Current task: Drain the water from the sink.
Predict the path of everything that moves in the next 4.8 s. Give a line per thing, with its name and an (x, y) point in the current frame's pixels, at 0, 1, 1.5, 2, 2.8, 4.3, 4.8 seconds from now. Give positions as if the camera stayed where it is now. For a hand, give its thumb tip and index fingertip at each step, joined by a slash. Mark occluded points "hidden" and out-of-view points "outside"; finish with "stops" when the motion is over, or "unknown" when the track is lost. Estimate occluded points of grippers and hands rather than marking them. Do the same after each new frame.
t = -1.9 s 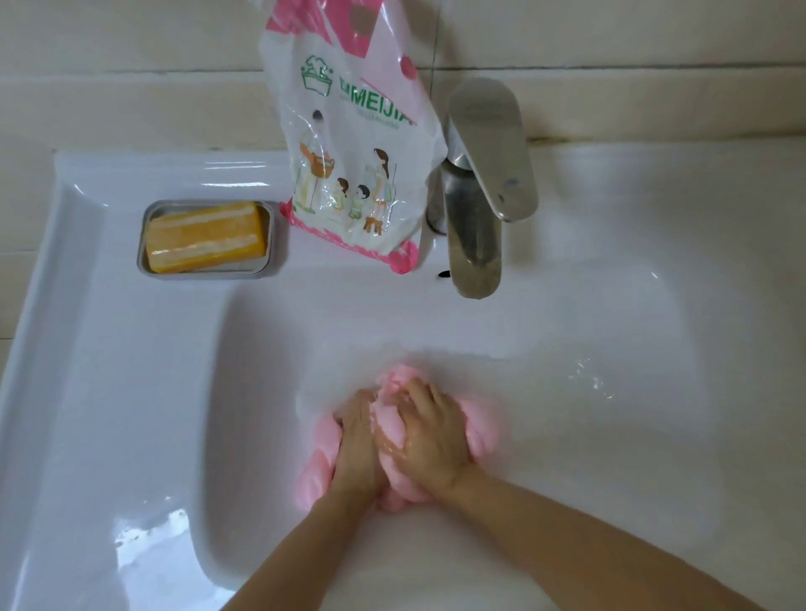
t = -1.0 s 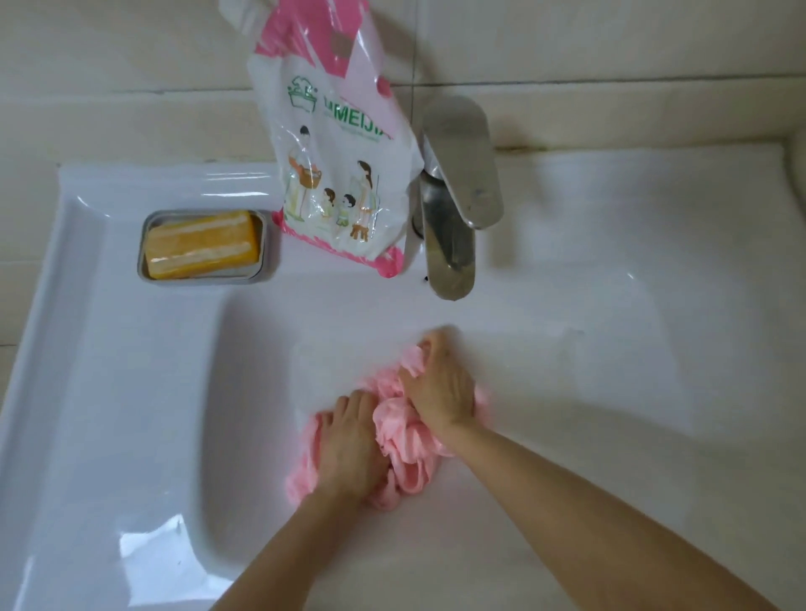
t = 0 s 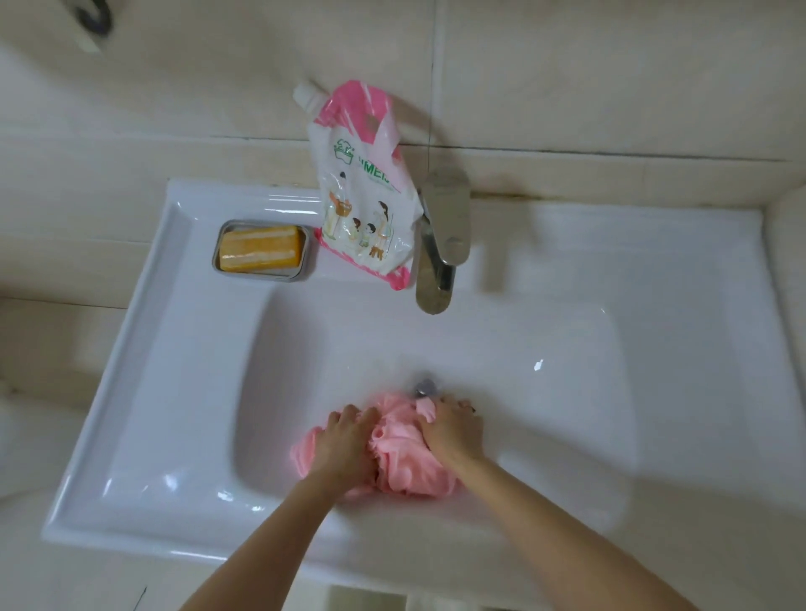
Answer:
pink garment: (390, 448) (363, 454) (359, 450) (332, 439) (345, 441) (342, 441) (356, 451)
left hand: (366, 449)/(377, 414) (335, 455)/(344, 423) (349, 480)/(343, 419) (336, 421)/(343, 414) (362, 402)/(361, 414) (338, 444)/(335, 412) (333, 483)/(330, 412)
right hand: (425, 411)/(427, 402) (388, 398)/(406, 418) (364, 443)/(396, 415) (303, 464)/(332, 431) (331, 460)/(345, 453) (359, 457)/(369, 424) (434, 346)/(440, 340)

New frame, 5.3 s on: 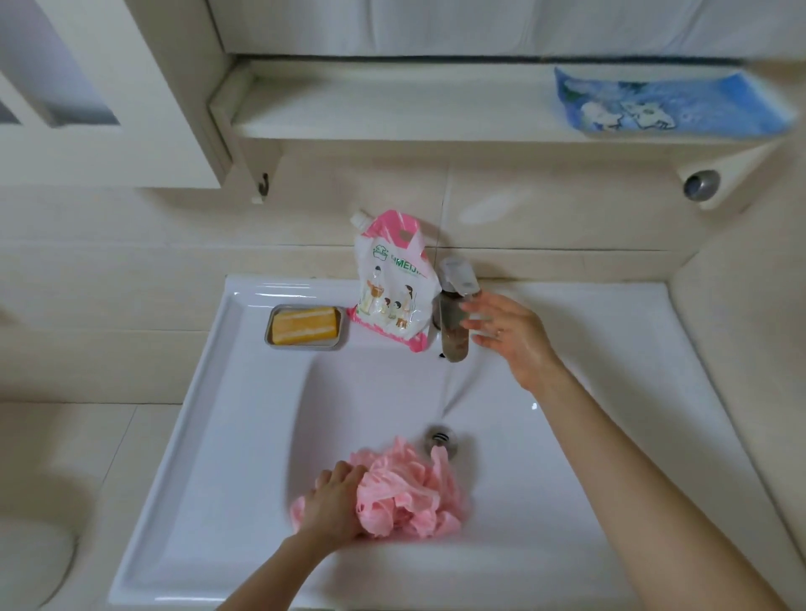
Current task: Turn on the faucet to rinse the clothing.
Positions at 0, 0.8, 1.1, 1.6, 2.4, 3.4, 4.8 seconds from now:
pink garment: (393, 494) (393, 495) (392, 491) (395, 491) (456, 455) (444, 457) (441, 460)
left hand: (376, 523)/(365, 468) (371, 517)/(369, 468) (369, 517)/(369, 468) (371, 519)/(368, 464) (451, 478)/(435, 415) (444, 495)/(434, 422) (438, 467)/(428, 409)
right hand: (482, 322)/(472, 303) (450, 455)/(455, 450) (448, 456)/(451, 451) (447, 448)/(448, 451) (469, 281)/(486, 269) (448, 490)/(451, 409) (471, 430)/(476, 411)

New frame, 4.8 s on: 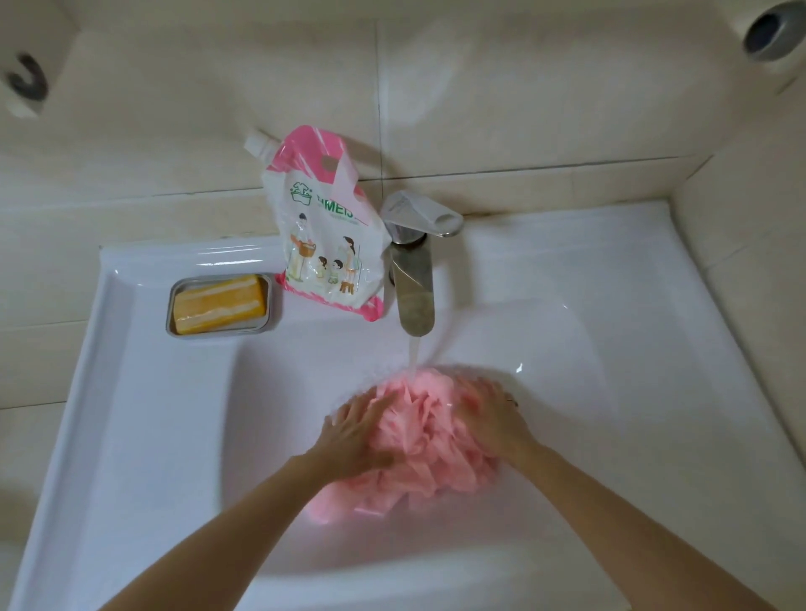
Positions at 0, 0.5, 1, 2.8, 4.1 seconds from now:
pink garment: (416, 443) (407, 431) (409, 430) (414, 426) (420, 427)
left hand: (411, 458)/(395, 384) (403, 448)/(397, 398) (417, 461)/(397, 391) (397, 415)/(397, 381) (388, 371)/(380, 395)
right hand: (447, 404)/(452, 377) (397, 447)/(411, 398) (411, 441)/(413, 384) (419, 410)/(422, 375) (436, 384)/(450, 361)

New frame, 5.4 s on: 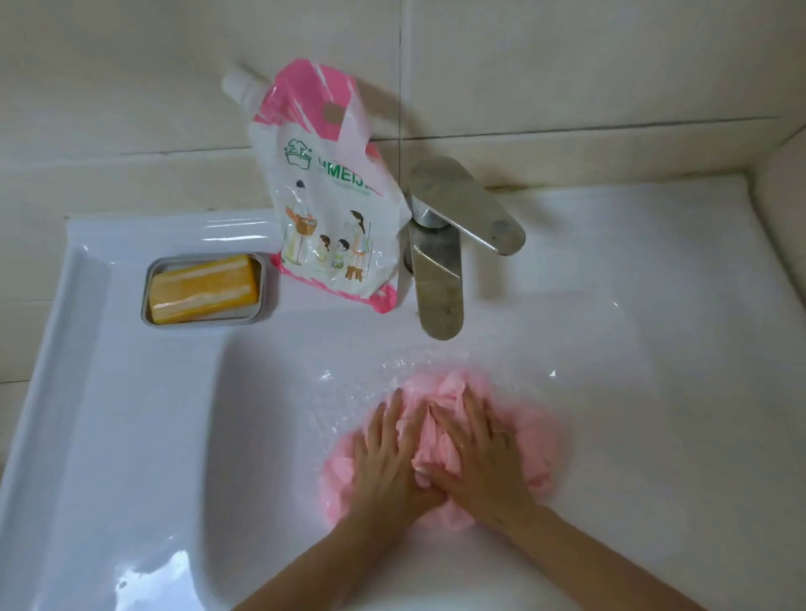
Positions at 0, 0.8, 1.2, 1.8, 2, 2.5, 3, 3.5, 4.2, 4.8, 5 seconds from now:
pink garment: (438, 447) (434, 435) (434, 453) (421, 456) (422, 448) (435, 417) (429, 442) (435, 445) (440, 463) (436, 429) (438, 443)
left hand: (442, 490)/(422, 409) (426, 398)/(414, 399) (425, 410)/(420, 410) (412, 431)/(406, 417) (414, 412)/(407, 409) (428, 397)/(419, 394) (394, 421)/(342, 382) (402, 355)/(427, 369) (431, 476)/(419, 424) (422, 377)/(422, 373) (450, 425)/(428, 368)
right hand: (419, 458)/(434, 409) (441, 374)/(435, 395) (471, 416)/(484, 437) (417, 423)/(434, 400) (421, 391)/(441, 400) (434, 364)/(448, 380) (470, 412)/(503, 363) (447, 408)/(437, 393) (417, 453)/(429, 411) (426, 366)/(438, 389) (446, 412)/(438, 381)

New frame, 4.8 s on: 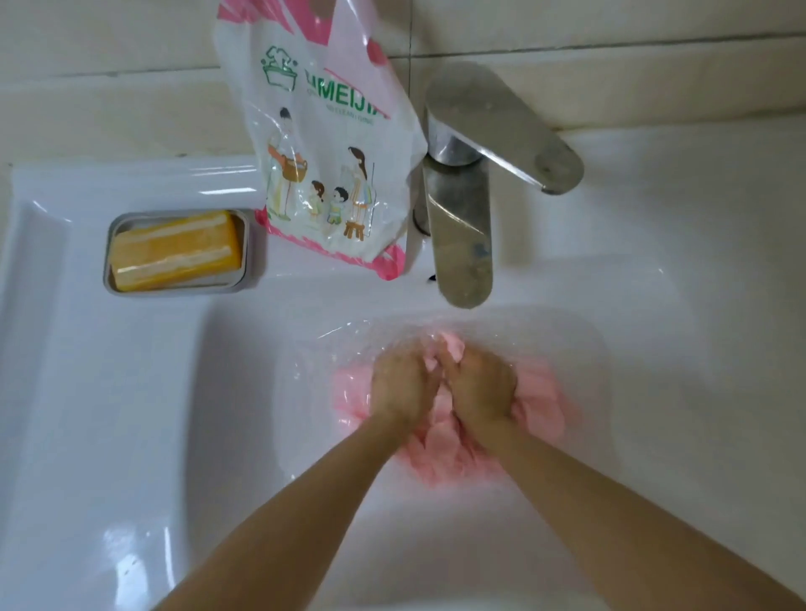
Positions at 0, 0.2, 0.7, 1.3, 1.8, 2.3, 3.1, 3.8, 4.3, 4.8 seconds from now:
pink garment: (447, 412) (454, 429) (457, 419) (454, 397) (457, 454) (450, 437) (463, 406) (441, 441) (446, 423) (452, 443)
left hand: (432, 354)/(432, 350) (468, 410)/(441, 344) (434, 457)/(422, 395) (433, 388)/(425, 392) (450, 428)/(418, 383) (434, 437)/(410, 396) (457, 411)/(435, 357) (427, 437)/(411, 398) (417, 372)/(410, 355) (448, 436)/(401, 377)
right hand: (436, 342)/(449, 367) (463, 395)/(453, 359) (425, 432)/(443, 393) (442, 359)/(446, 381) (466, 411)/(469, 378) (455, 403)/(446, 375) (461, 429)/(471, 351) (425, 419)/(439, 393) (454, 339)/(453, 362) (440, 417)/(455, 376)

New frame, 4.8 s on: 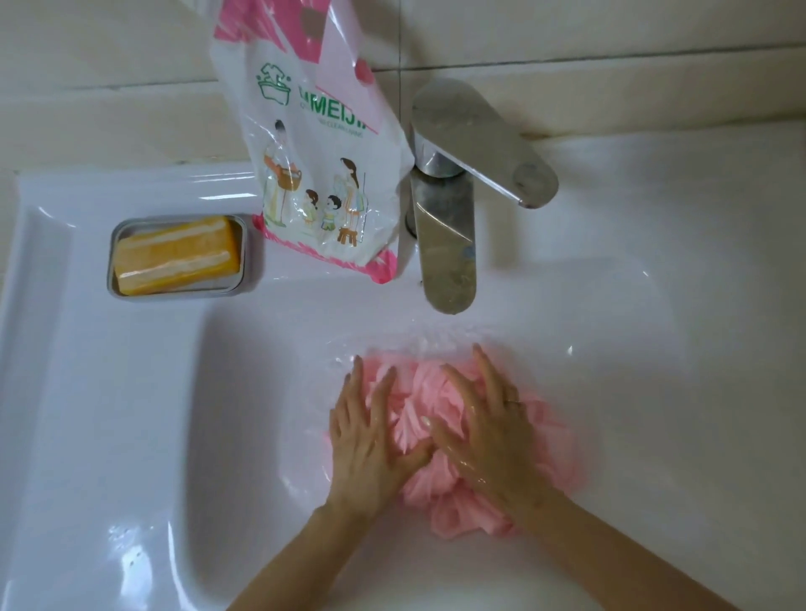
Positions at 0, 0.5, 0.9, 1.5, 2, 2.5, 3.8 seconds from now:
pink garment: (443, 438) (448, 422) (445, 413) (432, 431) (441, 420) (429, 394) (420, 400)
left hand: (439, 432)/(394, 375) (426, 400)/(402, 386) (427, 356)/(413, 374) (405, 455)/(381, 384) (403, 375)/(396, 383) (411, 331)/(400, 332) (405, 358)/(401, 372)
right hand: (431, 414)/(447, 374) (427, 397)/(442, 393) (439, 345)/(439, 358) (404, 419)/(422, 378) (408, 378)/(428, 373) (432, 333)/(433, 343) (434, 336)/(435, 366)

